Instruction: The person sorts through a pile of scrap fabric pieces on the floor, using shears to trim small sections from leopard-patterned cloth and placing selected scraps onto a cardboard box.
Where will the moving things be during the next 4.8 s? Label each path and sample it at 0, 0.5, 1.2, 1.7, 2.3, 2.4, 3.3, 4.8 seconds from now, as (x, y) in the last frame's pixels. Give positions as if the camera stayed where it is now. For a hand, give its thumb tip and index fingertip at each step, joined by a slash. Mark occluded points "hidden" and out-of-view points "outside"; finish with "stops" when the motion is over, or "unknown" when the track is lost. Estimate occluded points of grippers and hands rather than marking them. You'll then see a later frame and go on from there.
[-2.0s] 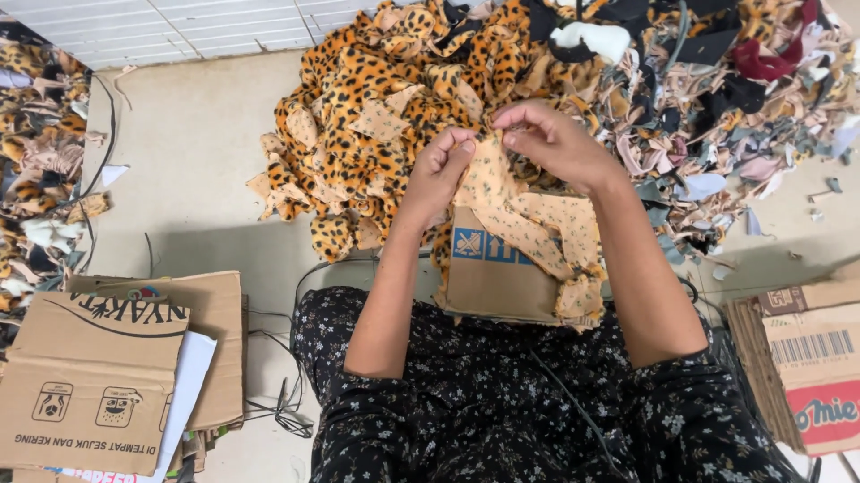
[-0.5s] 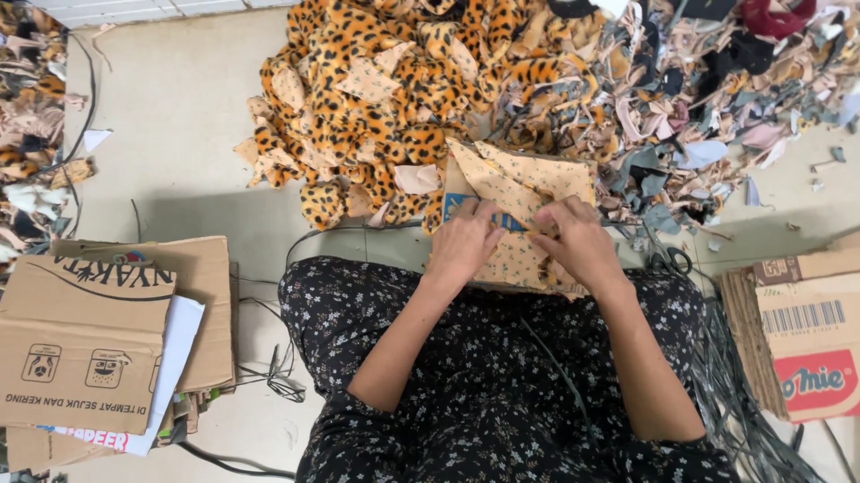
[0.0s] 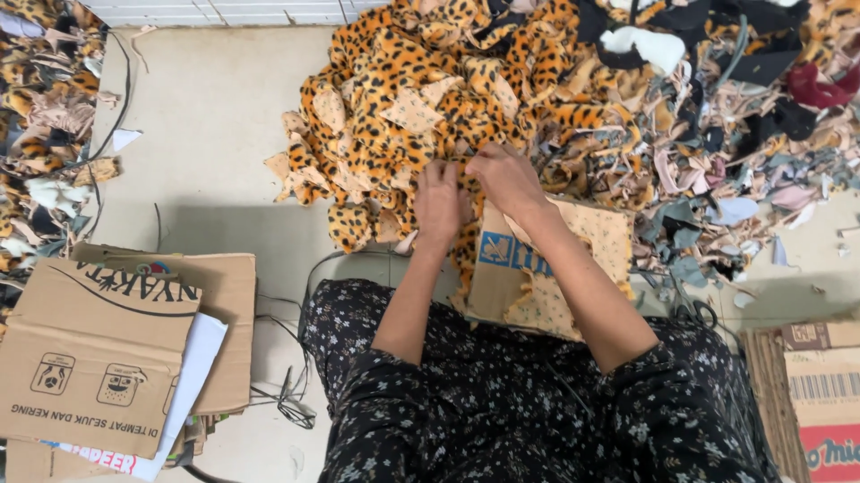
tapered leopard fabric scrap with pale backing: (466, 172) (471, 141) (544, 190) (538, 226) (506, 271) (505, 270) (493, 271) (497, 283)
left hand: (465, 195)/(455, 170) (468, 141)/(467, 151) (564, 188)/(543, 176) (532, 209)/(522, 209) (509, 247)/(510, 230) (507, 249)/(507, 237) (494, 238)/(489, 228) (488, 150)/(489, 139)
right hand: (476, 173)/(471, 173) (475, 146)/(466, 133) (550, 187)/(552, 177) (549, 205)/(543, 199) (506, 311)/(513, 294) (498, 311)/(502, 299) (507, 311)/(495, 302) (536, 158)/(549, 136)

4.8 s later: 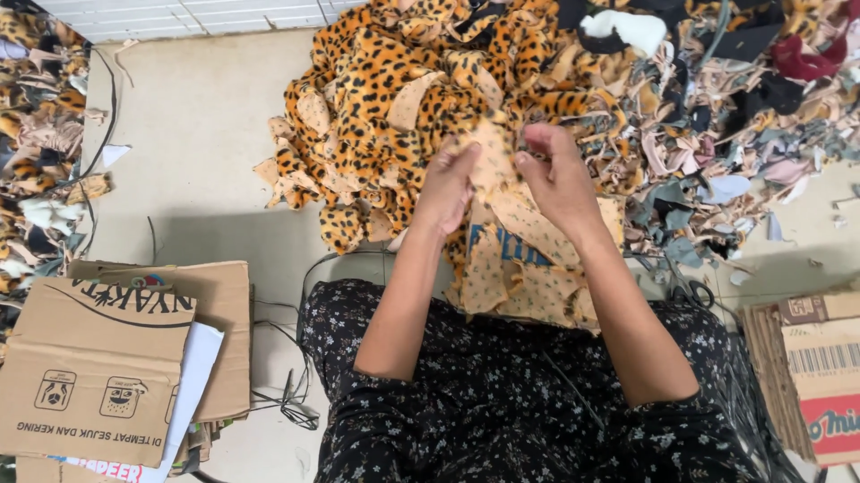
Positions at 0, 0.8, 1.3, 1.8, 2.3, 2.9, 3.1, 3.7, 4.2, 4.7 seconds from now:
black-handled shears: (685, 286) (685, 286) (685, 286) (685, 286) (685, 286) hidden hidden hidden (690, 276) (697, 240)
short leopard fabric patch with pale backing: (492, 156) (504, 235) (504, 240) stops
left hand: (468, 149)/(469, 137) (480, 240)/(471, 239) (478, 225)/(468, 223) (455, 213)/(448, 215) (418, 212)/(403, 203) (461, 183)/(464, 179) (458, 187)/(461, 185) (689, 281)/(685, 273) (686, 230)/(685, 241) (637, 137)/(635, 139)
right hand: (515, 154)/(526, 131) (520, 235)/(518, 228) (520, 242)/(514, 234) (513, 226)/(506, 231) (456, 184)/(448, 187) (659, 215)/(651, 206) (661, 271)/(657, 259) (671, 284)/(680, 274) (671, 292)/(675, 276) (683, 262)/(676, 239)

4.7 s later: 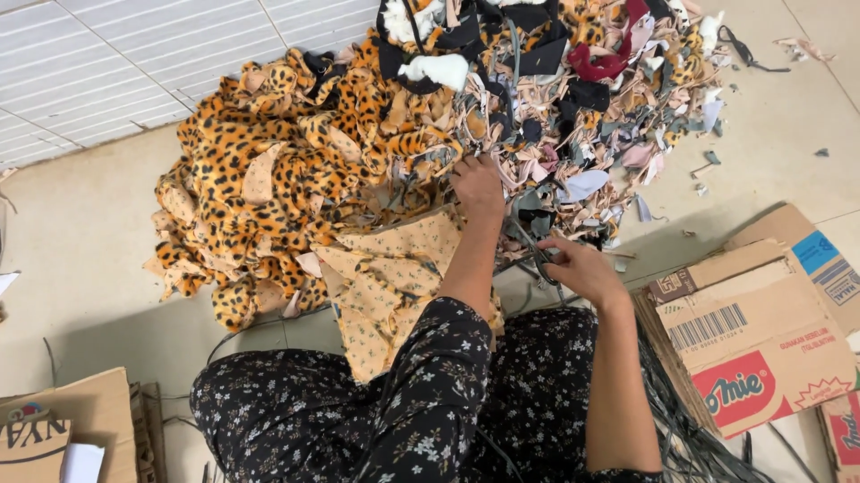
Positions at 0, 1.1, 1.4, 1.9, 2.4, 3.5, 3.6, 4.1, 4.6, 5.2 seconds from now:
black-handled shears: (537, 252) (494, 307) (490, 251) (436, 167) (401, 135) (399, 210) (397, 204) (375, 193) (408, 161) (380, 184)
small orange leopard fur scrap: (465, 161) (411, 168) (399, 162) (382, 173) (395, 164) (399, 170) (400, 167) (387, 167) (366, 146) (369, 138)
left hand: (482, 163)/(480, 165) (395, 167)/(397, 165) (386, 158)/(384, 156) (386, 156)/(381, 146) (377, 173)/(374, 161) (390, 178)/(394, 152) (387, 177)/(394, 151) (380, 172)/(386, 144) (352, 138)/(357, 138) (367, 140)/(352, 132)
right hand: (543, 272)/(536, 250) (482, 311)/(497, 289) (485, 256)/(499, 242) (429, 168)/(444, 149) (402, 148)/(410, 121) (418, 219)/(422, 212) (418, 213)/(418, 207) (394, 203)/(399, 198) (420, 166)/(418, 156) (401, 183)/(387, 186)

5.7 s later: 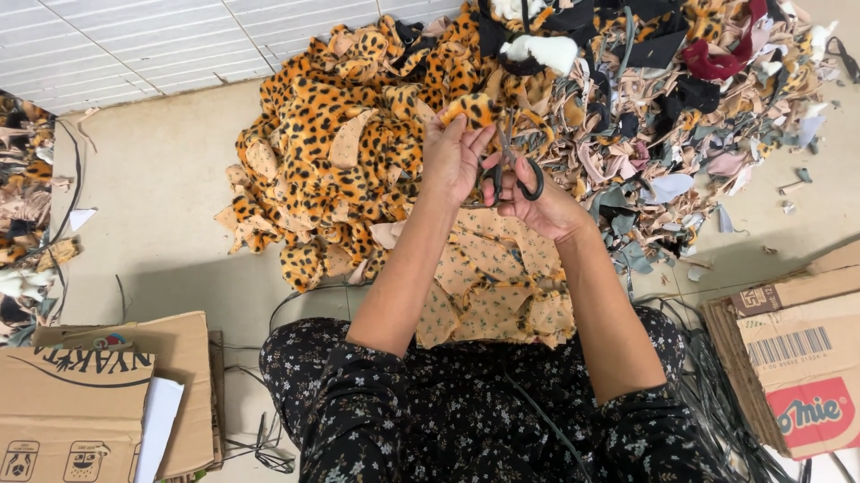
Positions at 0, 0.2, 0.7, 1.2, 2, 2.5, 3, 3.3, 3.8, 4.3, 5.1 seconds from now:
black-handled shears: (508, 157) (512, 150) (512, 153) (518, 165) (537, 155) (541, 157) (564, 127) (524, 131) (432, 228) (436, 197) (422, 207)
small orange leopard fur scrap: (470, 110) (475, 115) (483, 114) (494, 134) (504, 152) (510, 161) (495, 135) (482, 146) (408, 220) (419, 224) (414, 232)
left hand: (463, 116)/(452, 111) (468, 120)/(454, 113) (492, 130)/(474, 105) (492, 135)/(476, 130) (509, 135)/(521, 129) (524, 135)/(540, 137) (492, 114)/(484, 83) (473, 164)/(470, 117) (411, 216)/(405, 217) (424, 226)/(411, 204) (412, 222)/(394, 200)
right hand: (517, 157)/(487, 162) (519, 152)/(490, 157) (515, 159)/(489, 151) (519, 172)/(497, 171) (543, 161)/(521, 160) (549, 168)/(524, 166) (543, 139)/(544, 126) (487, 156)/(506, 124) (413, 244)/(406, 214) (426, 231)/(427, 197) (425, 235)/(420, 205)

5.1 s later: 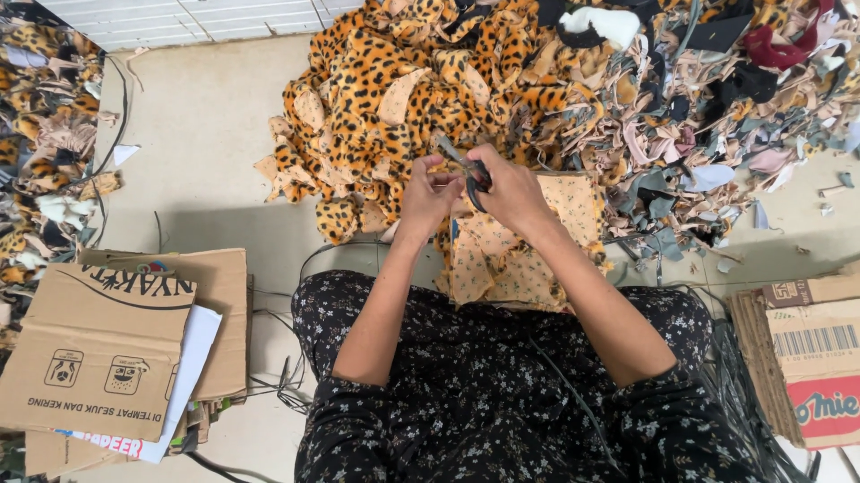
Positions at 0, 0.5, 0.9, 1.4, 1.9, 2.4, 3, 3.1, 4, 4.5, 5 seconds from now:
black-handled shears: (470, 168) (489, 156) (482, 162) (503, 145) (577, 130) (611, 161) (589, 198) (590, 198) (599, 178) (560, 178) (454, 163)
small orange leopard fur scrap: (460, 192) (464, 195) (463, 194) (477, 174) (529, 147) (542, 167) (578, 163) (578, 164) (561, 191) (525, 200) (463, 201)
left hand: (460, 180)/(441, 160) (451, 185)/(422, 161) (452, 191)/(437, 175) (455, 175)/(470, 155) (515, 147)/(506, 144) (550, 148)/(546, 129) (567, 190)/(588, 163) (568, 189)/(591, 161) (550, 183)/(547, 162) (515, 195)/(520, 167) (452, 201)/(447, 192)
right hand: (470, 195)/(469, 166) (473, 181)/(478, 153) (468, 188)/(470, 158) (483, 172)/(485, 140) (538, 138)/(560, 124) (586, 172)/(601, 149) (596, 224)/(574, 207) (594, 223)/(571, 211) (569, 188)/(586, 169) (535, 190)/(554, 165) (459, 185)/(457, 159)

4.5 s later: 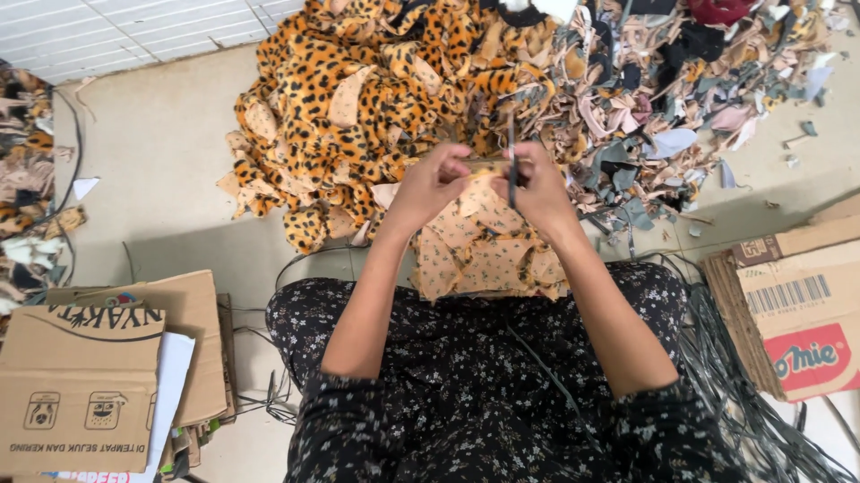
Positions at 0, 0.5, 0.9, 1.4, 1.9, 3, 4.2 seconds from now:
black-handled shears: (512, 164) (408, 160) (417, 152) (565, 106) (553, 92) (520, 72) (486, 100)
small orange leopard fur scrap: (480, 190) (422, 197) (422, 193) (430, 187) hidden hidden hidden
rounded leopard fabric scrap: hidden hidden hidden hidden (516, 82) (490, 104) (441, 96)
left hand: (469, 186)/(471, 157) (411, 199)/(405, 190) (415, 203)/(405, 193) (418, 152)/(414, 147) (506, 87)/(508, 79) (475, 59)/(483, 87) (425, 89)/(439, 85)
right hand: (488, 179)/(505, 152) (416, 181)/(411, 156) (418, 175)/(417, 146) (538, 132)/(560, 107) (539, 121)/(548, 90) (495, 85)/(514, 62) (469, 104)/(480, 117)

